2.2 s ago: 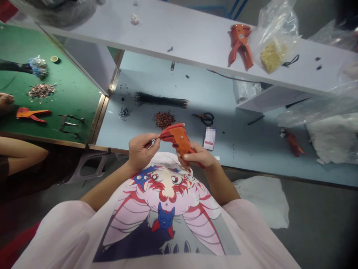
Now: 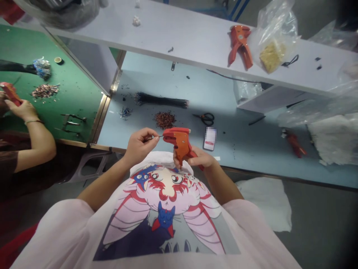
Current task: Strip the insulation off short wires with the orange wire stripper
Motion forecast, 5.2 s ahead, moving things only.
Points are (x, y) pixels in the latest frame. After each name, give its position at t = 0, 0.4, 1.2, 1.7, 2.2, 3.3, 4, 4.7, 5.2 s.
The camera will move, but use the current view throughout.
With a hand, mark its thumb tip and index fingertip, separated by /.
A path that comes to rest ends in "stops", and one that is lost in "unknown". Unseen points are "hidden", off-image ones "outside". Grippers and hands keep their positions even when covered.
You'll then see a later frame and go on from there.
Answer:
orange wire stripper: (181, 143) (191, 127) (191, 112) (181, 114) (189, 132) (178, 139) (179, 137) (177, 134) (172, 141)
short black wire: (153, 137) (158, 142) (139, 136) (146, 132) (152, 129) (154, 135) (155, 134) (147, 134) (155, 135)
left hand: (158, 138)/(157, 139) (160, 144)/(161, 144) (141, 138)/(142, 137) (147, 134)/(148, 134) (153, 129)/(154, 128) (156, 135)/(158, 135) (158, 136)/(159, 135) (148, 136)/(149, 136) (155, 141)/(157, 140)
right hand: (188, 163)/(177, 157) (177, 146)/(178, 139) (183, 124)/(186, 119) (177, 128)/(176, 119) (184, 145)/(178, 138) (178, 155)/(169, 154) (176, 154)/(175, 156) (180, 142)/(183, 138) (173, 138)/(173, 133)

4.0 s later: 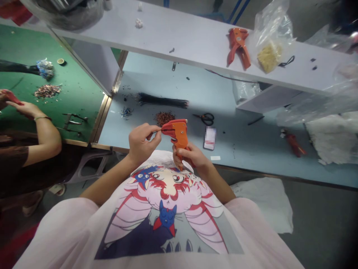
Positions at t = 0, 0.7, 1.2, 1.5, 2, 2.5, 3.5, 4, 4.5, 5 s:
orange wire stripper: (180, 134) (177, 133) (173, 140) (176, 141) (176, 141) (174, 142) (171, 134) (174, 137) stops
short black wire: (157, 131) (149, 131) (157, 132) (161, 135) (128, 127) (137, 137) (152, 128) (160, 136) stops
left hand: (160, 132)/(161, 132) (150, 133)/(151, 133) (156, 138)/(159, 137) (159, 139)/(163, 138) (132, 128)/(132, 127) (137, 127)/(136, 125) (156, 132)/(154, 128) (161, 137)/(161, 136) (165, 140)/(167, 137) (164, 139)/(169, 136)
right hand: (177, 150)/(176, 153) (181, 141)/(184, 137) (174, 137)/(174, 132) (169, 138)/(166, 136) (197, 119)/(193, 121) (175, 135)/(181, 129) (177, 140)/(166, 142) (183, 147)/(170, 147) (186, 149)/(170, 149) (181, 140)/(170, 149)

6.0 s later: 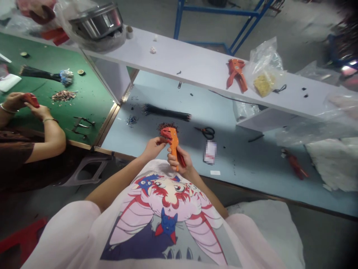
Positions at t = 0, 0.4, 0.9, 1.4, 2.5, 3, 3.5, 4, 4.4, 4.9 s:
orange wire stripper: (173, 143) (175, 146) (178, 148) (174, 146) (174, 143) (177, 144) (177, 144) (175, 134) (182, 146) (179, 147)
short black wire: hidden hidden hidden hidden hidden hidden hidden (155, 137) (150, 145) hidden
left hand: (167, 144)/(168, 143) (171, 146)/(171, 144) (173, 148)/(173, 147) (170, 147)/(169, 146) (170, 144)/(169, 143) (170, 146)/(170, 147) (171, 145)/(171, 145) (158, 138)/(159, 138) (152, 145)/(152, 146) (169, 155)/(167, 156)
right hand: (176, 147)/(171, 151) (180, 148)/(172, 155) (186, 149)/(174, 160) (178, 148)/(172, 158) (178, 145)/(166, 153) (179, 148)/(171, 157) (180, 147)/(173, 158) (176, 137)/(171, 142) (178, 154)/(181, 151) (176, 156)/(178, 154)

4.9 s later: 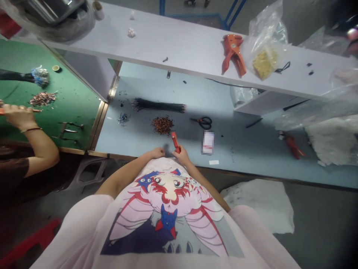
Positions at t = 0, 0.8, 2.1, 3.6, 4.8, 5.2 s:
orange wire stripper: (176, 142) (174, 146) (161, 140) (160, 138) (154, 143) (148, 145)
short black wire: hidden hidden (145, 148) (147, 152) (129, 136) (129, 137)
left hand: (166, 151)/(165, 151) (157, 135)/(156, 135) (149, 150)/(150, 150) (147, 154)/(152, 154) (133, 137)/(135, 136) (132, 137)/(135, 137)
right hand: (173, 152)/(176, 149) (174, 156)/(176, 153) (152, 151)/(153, 147) (149, 150)/(153, 146) (150, 155)/(150, 148) (146, 157)/(145, 151)

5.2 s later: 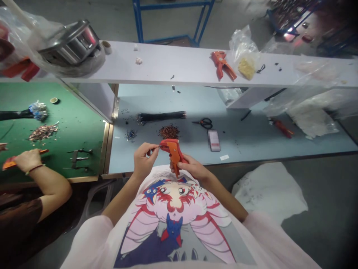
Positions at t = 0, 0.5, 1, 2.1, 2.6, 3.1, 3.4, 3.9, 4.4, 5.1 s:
orange wire stripper: (174, 152) (175, 152) (176, 151) (177, 149) (195, 139) (191, 136) (193, 135) (194, 140) (185, 134) (172, 152)
short black wire: (154, 149) (154, 148) (154, 149) (160, 145) (173, 141) (172, 138) (171, 138) (169, 143) (149, 146) (167, 152)
left hand: (158, 149)/(159, 148) (158, 149)/(159, 148) (158, 148)/(157, 146) (164, 147)/(162, 146) (178, 141)/(172, 142) (176, 138)/(171, 138) (175, 137)/(170, 137) (173, 141)/(170, 140) (153, 146)/(153, 146) (168, 152)/(169, 152)
right hand: (177, 164)/(171, 159) (177, 163)/(172, 160) (174, 165)/(176, 166) (180, 160)/(179, 156) (200, 146)/(196, 148) (197, 141)/(193, 142) (200, 140)/(195, 142) (197, 148)/(191, 153) (186, 144)/(184, 141) (174, 151)/(171, 145)

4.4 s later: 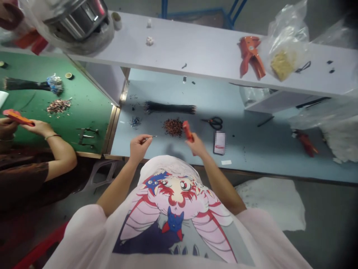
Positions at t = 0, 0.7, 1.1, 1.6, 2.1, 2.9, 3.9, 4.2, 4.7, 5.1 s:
orange wire stripper: (188, 132) (170, 147) (170, 147) (170, 147) (176, 149) (180, 141) (180, 145) stops
short black wire: (148, 137) (164, 147) (164, 150) (164, 148) (149, 141) (158, 137) (160, 140) stops
left hand: (151, 139)/(151, 138) (164, 148)/(166, 147) (165, 151)/(167, 150) (165, 151)/(166, 150) (152, 141)/(152, 140) (161, 139)/(161, 138) (162, 141)/(164, 140) stops
right hand: (187, 142)/(186, 137) (171, 148)/(170, 141) (171, 148)/(171, 149) (170, 147)/(171, 148) (180, 156)/(182, 147) (183, 156)/(172, 149) (181, 158)/(175, 159) (181, 159)/(176, 160) (178, 160)/(181, 163) (182, 160)/(179, 159)

